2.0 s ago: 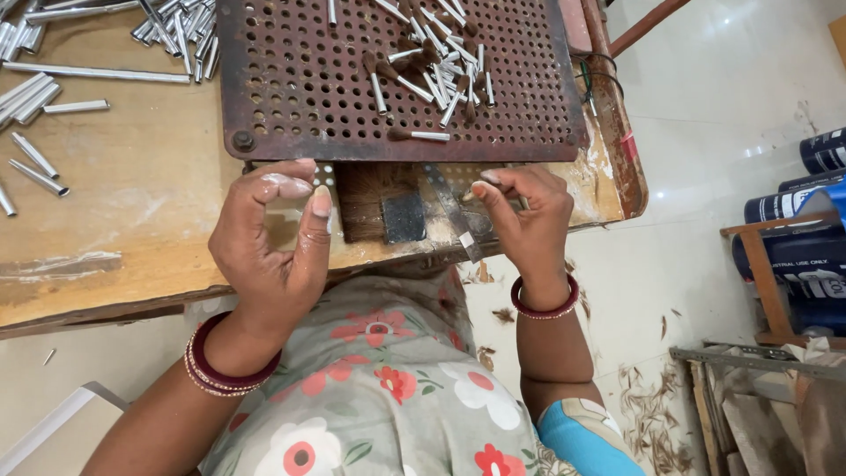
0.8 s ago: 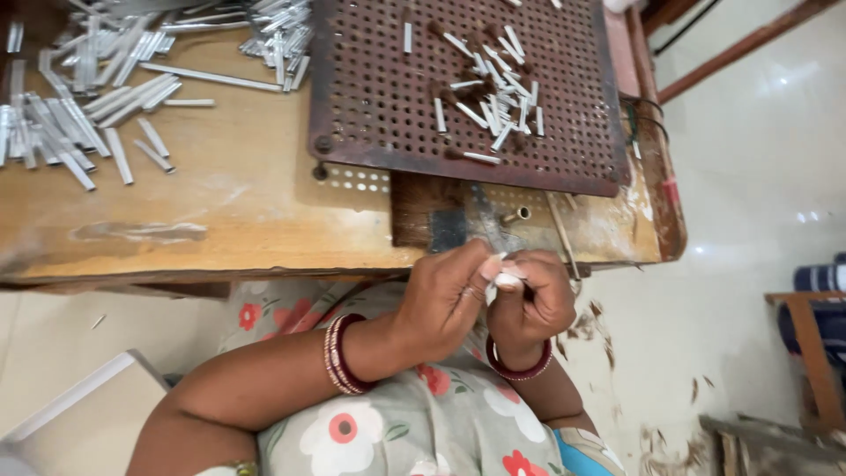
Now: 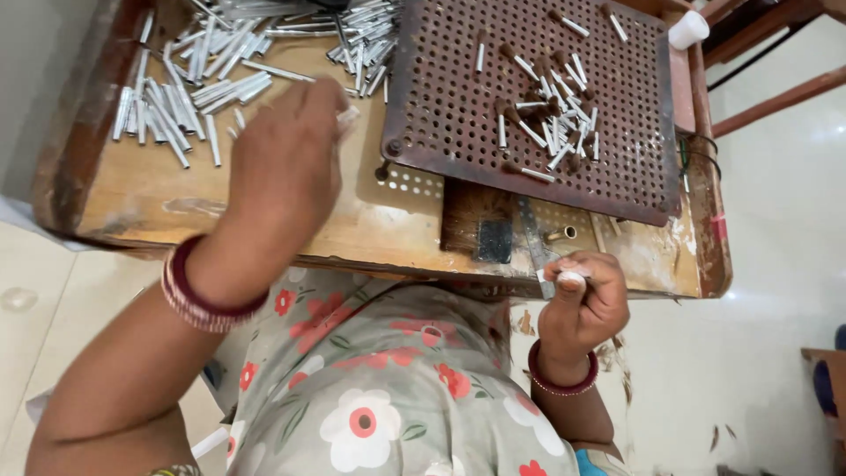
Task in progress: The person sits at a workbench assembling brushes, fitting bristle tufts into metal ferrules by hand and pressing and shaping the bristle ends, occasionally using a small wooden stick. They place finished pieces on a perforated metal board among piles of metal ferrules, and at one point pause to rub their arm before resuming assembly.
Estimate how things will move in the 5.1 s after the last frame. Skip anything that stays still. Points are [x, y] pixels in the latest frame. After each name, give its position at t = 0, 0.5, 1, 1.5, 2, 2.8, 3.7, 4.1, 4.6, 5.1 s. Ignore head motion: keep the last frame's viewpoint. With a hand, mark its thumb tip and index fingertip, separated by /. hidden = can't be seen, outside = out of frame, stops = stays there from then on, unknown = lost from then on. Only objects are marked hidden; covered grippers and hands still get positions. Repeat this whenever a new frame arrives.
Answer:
small silver metal ferrule: [346, 119] [522, 286] [520, 287] [515, 290] [505, 281] [465, 226] [507, 273] [521, 302] [522, 308] [531, 309]
small brown bristle tuft: hidden [534, 289] [533, 291] [533, 292] hidden hidden [499, 265] [506, 274] [514, 285] [521, 295]
thin wooden stick: [599, 235] [599, 235] [599, 235] [599, 235] [599, 235] [526, 289] [576, 276] [616, 254] stops
left hand: [341, 127]/[338, 110] [490, 293]/[507, 270] [497, 291]/[508, 270] [497, 291]/[505, 274] [503, 290]/[505, 269] [460, 228]/[464, 223] [508, 283]/[510, 275] [508, 284]/[507, 277] [509, 286]/[511, 282] [523, 317]/[520, 311]
right hand: [573, 279]/[576, 268] [559, 296]/[549, 283] [532, 294]/[548, 285] [539, 315]/[554, 279] [519, 304]/[531, 293] [548, 314]/[563, 307] [563, 275]/[575, 255] [513, 313]/[523, 295] [516, 317]/[525, 305] [519, 335]/[544, 324]

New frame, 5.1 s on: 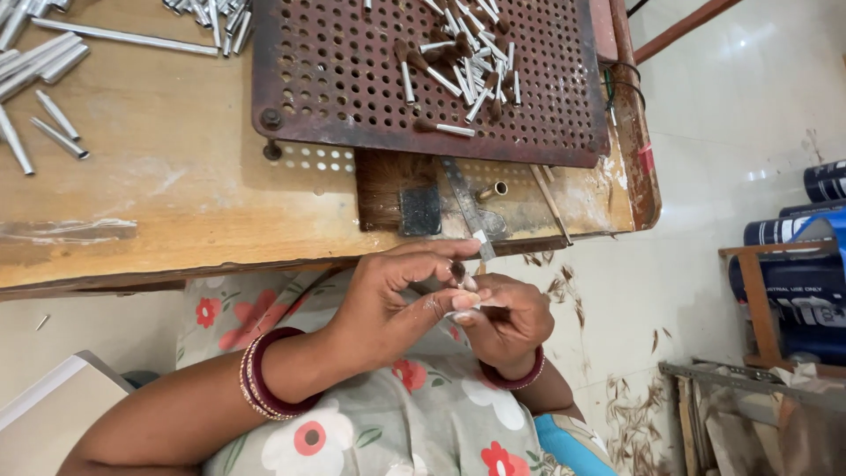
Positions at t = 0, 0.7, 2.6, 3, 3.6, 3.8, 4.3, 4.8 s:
small silver metal ferrule: [469, 283] [496, 274] hidden hidden hidden hidden hidden hidden
small brown bristle tuft: [457, 270] [488, 257] hidden hidden hidden hidden hidden hidden
wooden workbench: [284, 124] [284, 124] [284, 124] [318, 85] [329, 89] [327, 80] [334, 82] [348, 112]
left hand: [459, 296]/[457, 289] [447, 310]/[451, 275] [247, 231]/[223, 199] [66, 335]/outside outside outside outside [222, 358]/[223, 351]
right hand: [461, 312]/[487, 294] [503, 283]/[503, 273] unknown

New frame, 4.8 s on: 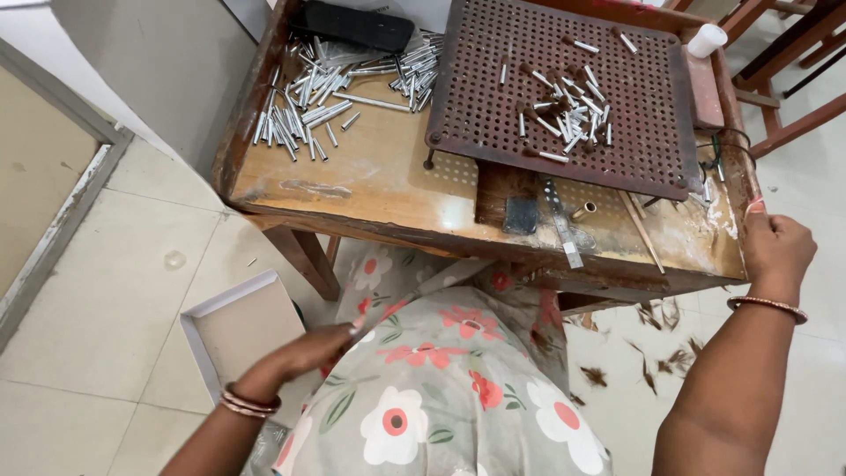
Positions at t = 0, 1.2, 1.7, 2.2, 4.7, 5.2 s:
wooden workbench: [486, 139] [473, 125] stops
right hand: [755, 207]/[755, 231] [761, 200]/[764, 218] [758, 197]/[763, 218] [768, 205]/[771, 224] unknown

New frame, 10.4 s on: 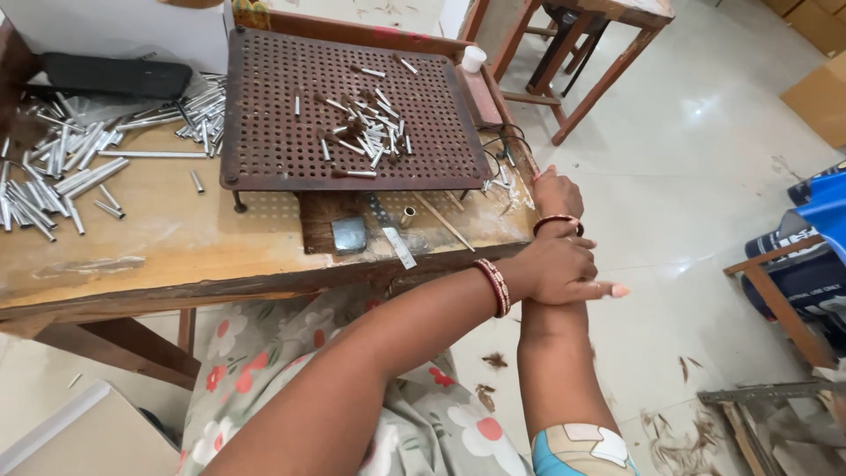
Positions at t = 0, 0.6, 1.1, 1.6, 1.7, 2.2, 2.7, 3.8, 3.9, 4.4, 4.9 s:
large bundle of brown bristles: [320, 223] [320, 223] [320, 223] [320, 223] [320, 223] [320, 223] [320, 223] [349, 234] stops
dark rectangular metal block: [349, 234] [349, 234] [349, 234] [349, 234] [349, 234] [349, 234] [349, 234] [349, 234] [349, 234] [357, 254] [371, 254]
small steel ruler: [391, 233] [391, 233] [391, 233] [391, 233] [391, 233] [391, 233] [391, 233] [391, 233] [391, 233] [391, 233] [413, 249]
left hand: [607, 294]/[577, 287] [579, 412]/[597, 362] outside/[587, 448] [522, 467]/[572, 433] [523, 465]/[572, 433] [526, 461]/[576, 429] [507, 434]/[548, 411] [343, 260]/[336, 209] stops
right hand: [552, 163]/[550, 187] [548, 175]/[536, 195] [549, 177]/[544, 198] [553, 168]/[556, 191] [553, 168]/[556, 191] [554, 166]/[555, 190] [552, 169]/[556, 190] [343, 256]/[365, 212] [342, 248]/[363, 209] [351, 232]/[361, 230] [428, 293]/[429, 284]

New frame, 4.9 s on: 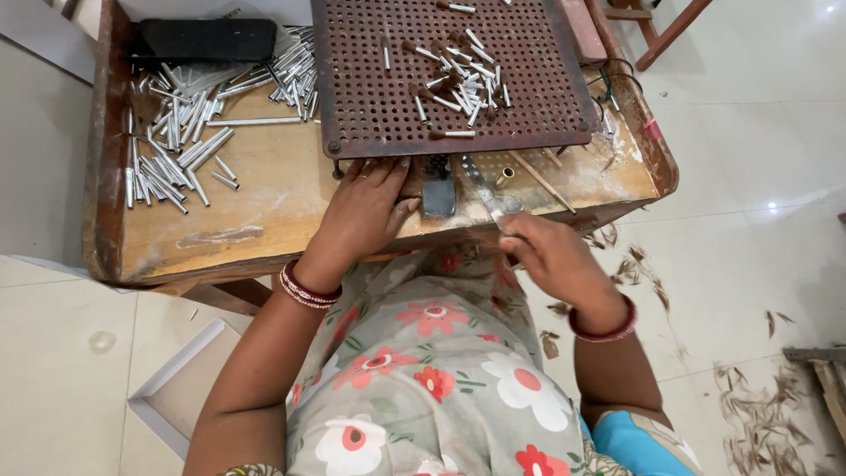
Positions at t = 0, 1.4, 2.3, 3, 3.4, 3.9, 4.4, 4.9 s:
perforated brown metal board: [448, 59] [448, 59] [457, 36] [444, 23] [451, 38] [436, 38] [436, 53] [436, 53]
left hand: [414, 203]/[405, 156] [415, 209]/[391, 149] [425, 213]/[394, 138] [411, 215]/[398, 139] [419, 220]/[418, 137] [385, 159]/[380, 128] [366, 158]/[374, 132] [359, 116]/[379, 99]
right hand: [508, 241]/[508, 232] [593, 198]/[615, 176] [490, 118]/[497, 114] [481, 121]/[488, 109] [494, 127]/[492, 124] [476, 134]/[477, 128] [480, 145]/[444, 148] [432, 155]/[430, 139]

